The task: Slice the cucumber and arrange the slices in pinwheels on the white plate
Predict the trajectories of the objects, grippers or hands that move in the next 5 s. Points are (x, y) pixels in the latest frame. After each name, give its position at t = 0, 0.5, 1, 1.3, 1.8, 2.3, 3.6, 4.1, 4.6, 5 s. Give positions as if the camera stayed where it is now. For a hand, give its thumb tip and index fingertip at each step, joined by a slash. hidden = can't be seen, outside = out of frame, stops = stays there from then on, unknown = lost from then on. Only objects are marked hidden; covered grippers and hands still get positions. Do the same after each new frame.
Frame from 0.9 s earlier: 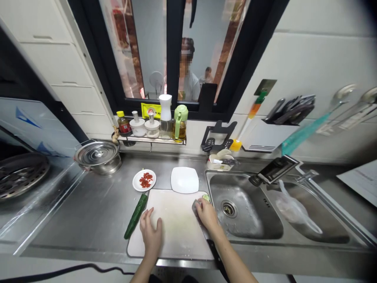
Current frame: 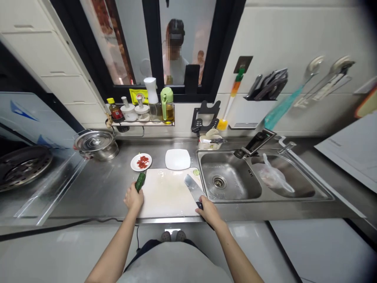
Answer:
long green cucumber: (137, 187) (151, 195) (157, 193) (157, 196) (159, 192) (158, 192) (159, 190) stops
black-handled kitchen knife: (197, 198) (195, 195) (191, 192) (183, 191) (179, 193) (176, 192) (170, 199) stops
left hand: (140, 190)/(134, 184) (150, 191)/(152, 190) (161, 197)/(158, 191) (160, 199)/(158, 193) (163, 194)/(165, 187) (162, 197)/(165, 189) stops
right hand: (198, 210)/(199, 203) (199, 206)/(197, 198) (193, 196)/(193, 198) (188, 196)/(188, 197) (186, 196)/(186, 197) (182, 195)/(183, 196) (181, 203)/(177, 203) (181, 201)/(177, 203) (179, 201)/(177, 202) (178, 199)/(175, 201)

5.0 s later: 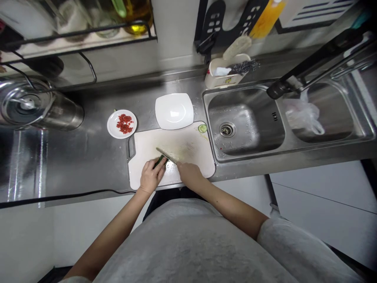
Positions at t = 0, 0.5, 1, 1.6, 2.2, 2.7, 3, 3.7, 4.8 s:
long green cucumber: (157, 164) (157, 168) (155, 171) (155, 171) (155, 171) (155, 168) (155, 166) (157, 164) (156, 163)
black-handled kitchen knife: (173, 160) (179, 160) (193, 162) (192, 160) (188, 160) (178, 163) (177, 164) (174, 161) (174, 159)
thin cucumber slice: hidden hidden (175, 154) (152, 141) stops
left hand: (163, 167)/(165, 157) (164, 167)/(163, 157) (177, 154)/(176, 151) (148, 142)/(149, 139) (158, 156)/(159, 152) (162, 163)/(164, 156) stops
right hand: (183, 169)/(179, 168) (186, 166)/(185, 163) (196, 171)/(193, 158) (200, 170)/(199, 160) (195, 167)/(193, 162) (187, 173)/(186, 171) (187, 173)/(185, 171) (187, 171)/(183, 169) (184, 168)/(180, 167)

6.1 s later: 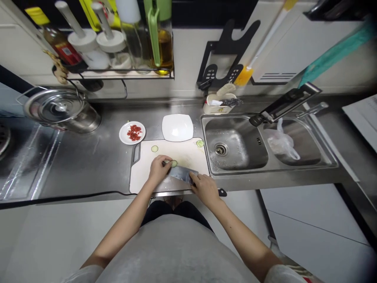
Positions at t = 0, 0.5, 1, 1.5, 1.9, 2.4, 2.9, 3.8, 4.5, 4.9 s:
black-handled kitchen knife: (188, 176) (188, 172) (188, 167) (178, 170) (177, 170) (176, 169) (175, 168) (173, 167) (175, 168) (184, 169)
thin cucumber slice: (174, 164) (159, 149) stops
left hand: (170, 162)/(171, 161) (155, 150)/(156, 147) (158, 154)/(159, 153) (163, 168)/(166, 163) (163, 168)/(166, 165) (163, 168)/(165, 166) (164, 168)/(166, 165) (163, 168)/(166, 165) (163, 168)/(166, 164) (167, 159)/(165, 153)
right hand: (192, 184)/(191, 174) (197, 181)/(195, 173) (193, 175)/(193, 174) (184, 177)/(184, 178) (184, 178)/(184, 178) (185, 177)/(183, 178) (185, 176)/(182, 177) (183, 174)/(180, 176) (181, 173)/(181, 174) (188, 176)/(187, 165)

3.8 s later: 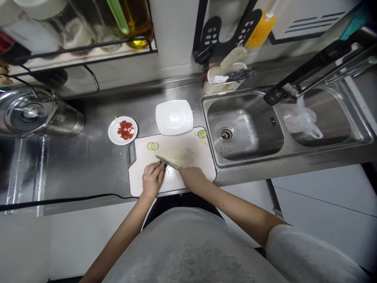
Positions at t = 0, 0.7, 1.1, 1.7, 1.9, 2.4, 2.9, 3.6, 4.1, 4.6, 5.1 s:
long green cucumber: (157, 170) (156, 173) (155, 177) (155, 177) (155, 177) (155, 177) (153, 180) (154, 177) (157, 175) stops
black-handled kitchen knife: (174, 165) (176, 166) (186, 167) (191, 167) (196, 167) (197, 166) (184, 167) (179, 171) (179, 170) (176, 169) (176, 169)
thin cucumber slice: hidden hidden (168, 160) (168, 156) (162, 151) (159, 147) stops
left hand: (163, 168)/(165, 164) (162, 169)/(165, 163) (165, 160)/(163, 153) (165, 156)/(165, 156) (159, 151)/(160, 150) (155, 145)/(155, 146) (161, 170)/(163, 165) stops
right hand: (186, 173)/(182, 174) (183, 172)/(184, 171) (191, 176)/(189, 163) (198, 177)/(196, 165) (205, 176)/(202, 166) (205, 175)/(203, 167) (191, 174)/(192, 174) (187, 179)/(188, 179) (190, 185)/(188, 180) (189, 181)/(185, 179) (187, 180)/(184, 178)

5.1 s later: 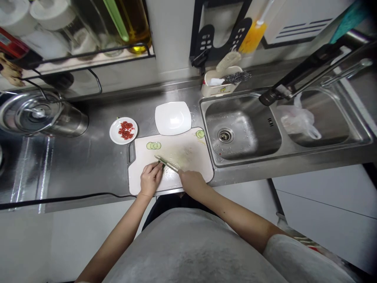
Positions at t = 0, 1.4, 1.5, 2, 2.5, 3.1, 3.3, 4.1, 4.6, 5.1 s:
long green cucumber: (155, 170) (152, 176) (150, 180) (114, 210) (114, 210) (114, 210) (114, 210) (129, 198) (142, 187) (149, 180)
black-handled kitchen knife: (173, 167) (172, 164) (173, 167) (186, 166) (194, 163) (197, 162) (196, 163) (181, 167) (175, 170) (174, 169)
thin cucumber slice: hidden hidden hidden (169, 158) (169, 152) (161, 146) stops
left hand: (161, 169)/(163, 164) (161, 169)/(163, 163) (160, 168)/(162, 162) (167, 159)/(165, 153) (165, 153)/(167, 151) (157, 145)/(158, 145) (157, 145)/(158, 145) (158, 169)/(161, 163) stops
right hand: (184, 178)/(181, 177) (181, 173)/(179, 173) (179, 172)/(181, 172) (190, 175)/(189, 163) (203, 172)/(202, 164) (204, 171)/(205, 168) (203, 172)/(204, 168) (187, 173)/(189, 173) (182, 178)/(183, 176) (184, 183)/(183, 179)

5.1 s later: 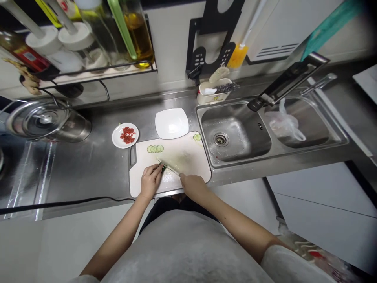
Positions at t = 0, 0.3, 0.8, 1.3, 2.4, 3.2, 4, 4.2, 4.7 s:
long green cucumber: (156, 172) (158, 169) (160, 168) (159, 168) (155, 175) (154, 181) (151, 188) stops
black-handled kitchen knife: (174, 170) (174, 170) (172, 169) (173, 168) (172, 167) (173, 169) (190, 172) (193, 174) (196, 170)
thin cucumber slice: hidden hidden hidden hidden hidden hidden (175, 164) (178, 167) (163, 150)
left hand: (160, 171)/(163, 165) (160, 171)/(163, 166) (161, 171)/(163, 166) (161, 170)/(164, 165) (160, 171)/(163, 164) (161, 171)/(163, 164) (171, 163)/(170, 159) (177, 164)/(177, 164) (160, 150)/(163, 148)
right hand: (184, 183)/(183, 180) (185, 182)/(181, 179) (182, 183)/(180, 178) (183, 178)/(179, 177) (180, 176)/(178, 175) (179, 175)/(180, 175) (194, 181)/(193, 170) (197, 182)/(196, 172) (203, 178)/(203, 170)

